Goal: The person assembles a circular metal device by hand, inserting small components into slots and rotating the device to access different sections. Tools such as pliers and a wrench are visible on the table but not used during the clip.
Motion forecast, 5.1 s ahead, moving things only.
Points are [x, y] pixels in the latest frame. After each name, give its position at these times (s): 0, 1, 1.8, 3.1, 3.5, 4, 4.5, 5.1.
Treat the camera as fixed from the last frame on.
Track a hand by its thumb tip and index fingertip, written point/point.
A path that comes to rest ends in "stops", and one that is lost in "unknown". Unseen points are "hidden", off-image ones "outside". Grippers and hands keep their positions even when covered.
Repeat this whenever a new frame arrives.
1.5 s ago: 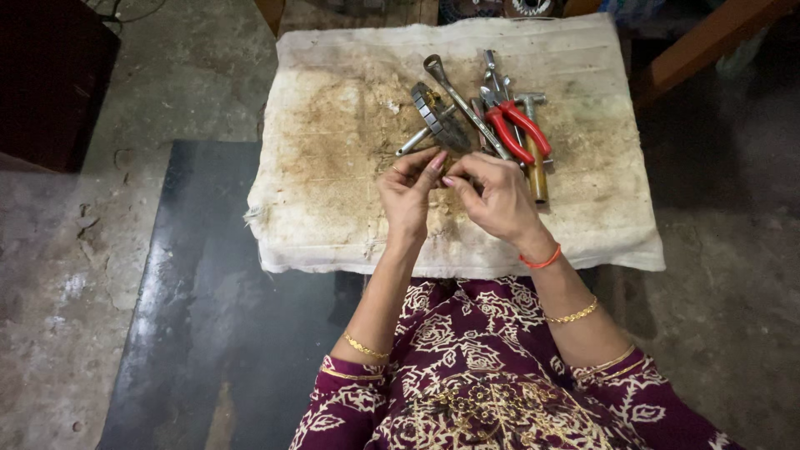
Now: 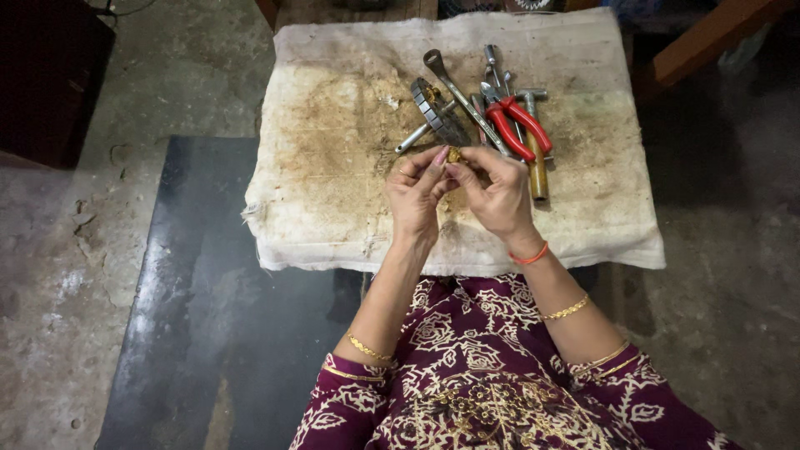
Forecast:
small bundle of golden wire: [454, 155] [452, 159] [467, 168] [448, 163] [455, 167] [464, 171] [459, 168] [448, 158]
left hand: [439, 162]/[440, 153] [444, 161]/[444, 147] [456, 167]/[462, 156] [439, 160]/[442, 147] [448, 173]/[455, 159] [454, 171]/[461, 160] [448, 165]/[453, 156] [440, 161]/[441, 147]
right hand: [449, 165]/[452, 154] [459, 172]/[466, 169] [465, 145]/[475, 145] [451, 180]/[457, 174] [451, 171]/[458, 169] [461, 146]/[470, 147] [461, 155]/[463, 159] [459, 164]/[463, 162]

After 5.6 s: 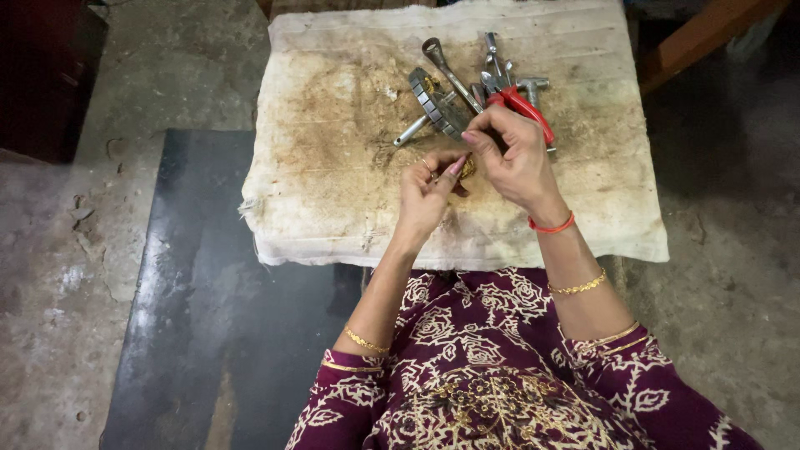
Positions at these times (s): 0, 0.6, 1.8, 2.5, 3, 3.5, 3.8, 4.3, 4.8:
small bundle of golden wire: [468, 166] [465, 161] [440, 151] [460, 161] [459, 160] [435, 148] [430, 148] [460, 159] [451, 151]
left hand: [459, 167]/[467, 154] [450, 157]/[458, 149] [429, 153]/[416, 135] [450, 158]/[456, 144] [455, 165]/[453, 153] [439, 152]/[431, 143] [428, 152]/[425, 144] [450, 160]/[453, 148] [453, 160]/[441, 144]
right hand: [469, 135]/[475, 137] [453, 128]/[461, 132] [454, 161]/[455, 160] [456, 139]/[468, 140] [457, 139]/[468, 141] [451, 163]/[449, 161] [438, 185]/[437, 176] [461, 138]/[469, 139] [459, 133]/[462, 140]

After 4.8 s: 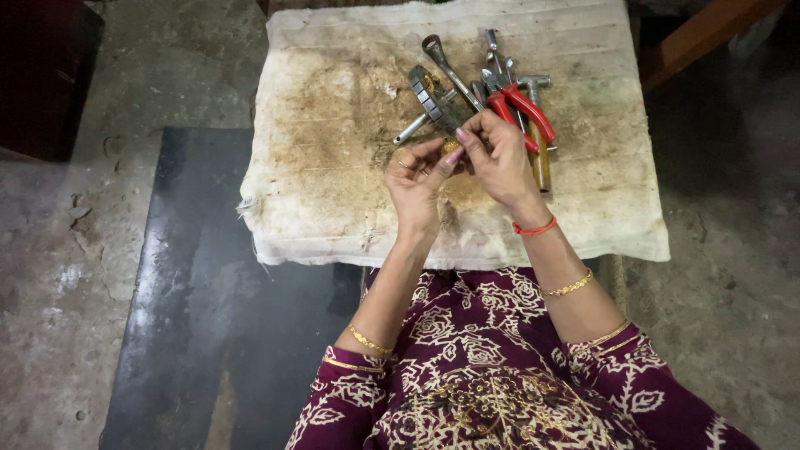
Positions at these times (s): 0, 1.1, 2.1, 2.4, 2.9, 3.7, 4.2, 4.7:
left hand: [452, 158]/[441, 142] [440, 149]/[435, 139] [446, 158]/[445, 145] [451, 157]/[445, 139] [443, 151]/[442, 139] [455, 161]/[460, 145] [453, 163]/[447, 138] [454, 160]/[453, 144]
right hand: [459, 131]/[462, 138] [443, 169]/[435, 161] [457, 139]/[465, 142] [466, 151]/[464, 148] [455, 160]/[453, 155] [461, 137]/[472, 141] [458, 143]/[459, 152] [459, 149]/[454, 151]

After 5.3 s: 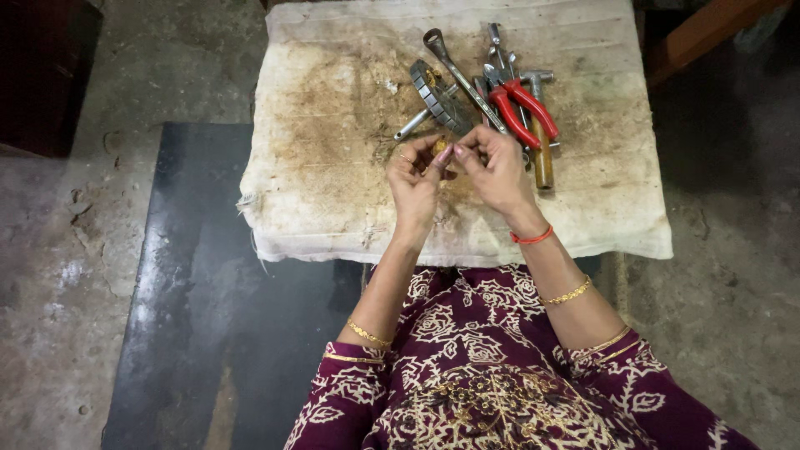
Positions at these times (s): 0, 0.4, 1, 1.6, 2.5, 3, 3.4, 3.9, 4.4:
right hand: [457, 150]/[458, 153] [457, 149]/[458, 150] [452, 154]/[460, 153] [453, 153]/[458, 151] [455, 150]/[456, 150] [459, 147]/[457, 150] [457, 163]/[450, 160] [441, 172]/[447, 171] [450, 139]/[464, 136]

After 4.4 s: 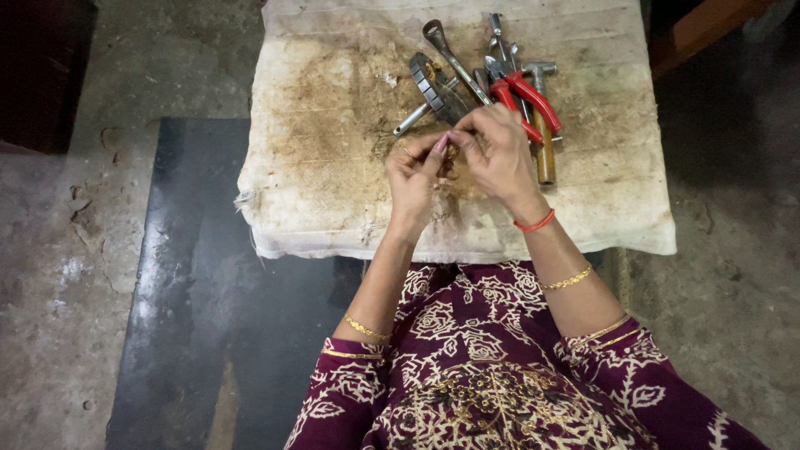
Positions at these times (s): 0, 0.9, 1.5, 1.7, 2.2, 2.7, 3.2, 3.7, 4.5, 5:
small bundle of golden wire: [450, 151] [449, 146] [448, 142] [439, 136] [429, 137] hidden hidden hidden hidden [444, 145]
left hand: [443, 146]/[447, 137] [424, 139]/[424, 126] [434, 140]/[439, 131] [424, 136]/[419, 121] [420, 123]/[421, 114] [427, 122]/[427, 119] [432, 127]/[430, 122] [433, 128]/[432, 128] [431, 130]/[440, 131] [444, 135]/[447, 130]
right hand: [449, 134]/[463, 132] [448, 158]/[441, 145] [451, 123]/[454, 118] [447, 132]/[445, 124] [444, 143]/[444, 129] [444, 143]/[443, 135] [445, 145]/[447, 137] [446, 147]/[448, 135] [444, 145]/[438, 128] [449, 152]/[477, 106]

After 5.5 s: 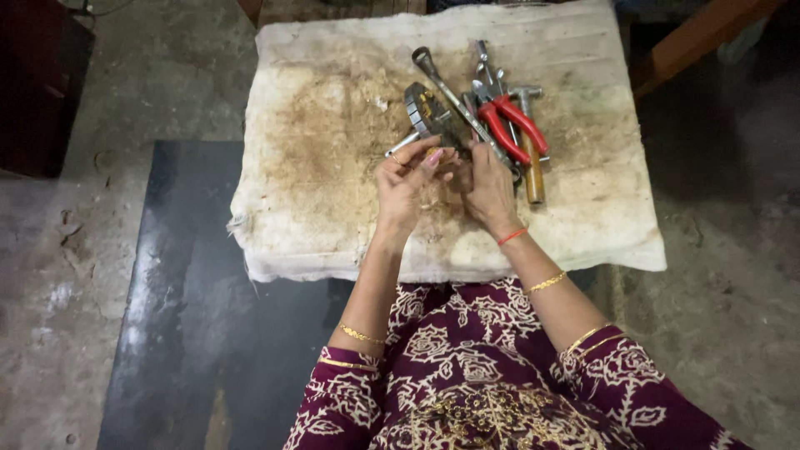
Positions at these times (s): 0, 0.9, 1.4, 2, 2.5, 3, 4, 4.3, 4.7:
small bundle of golden wire: [432, 154] [417, 173] hidden hidden hidden hidden hidden hidden hidden
left hand: [437, 156]/[437, 138] [418, 173]/[415, 158] [415, 162]/[413, 155] [394, 105]/[391, 96] [365, 136]/[363, 130] [369, 148]/[366, 141] [430, 154]/[397, 120] [426, 151]/[415, 135] [414, 132]/[419, 140]

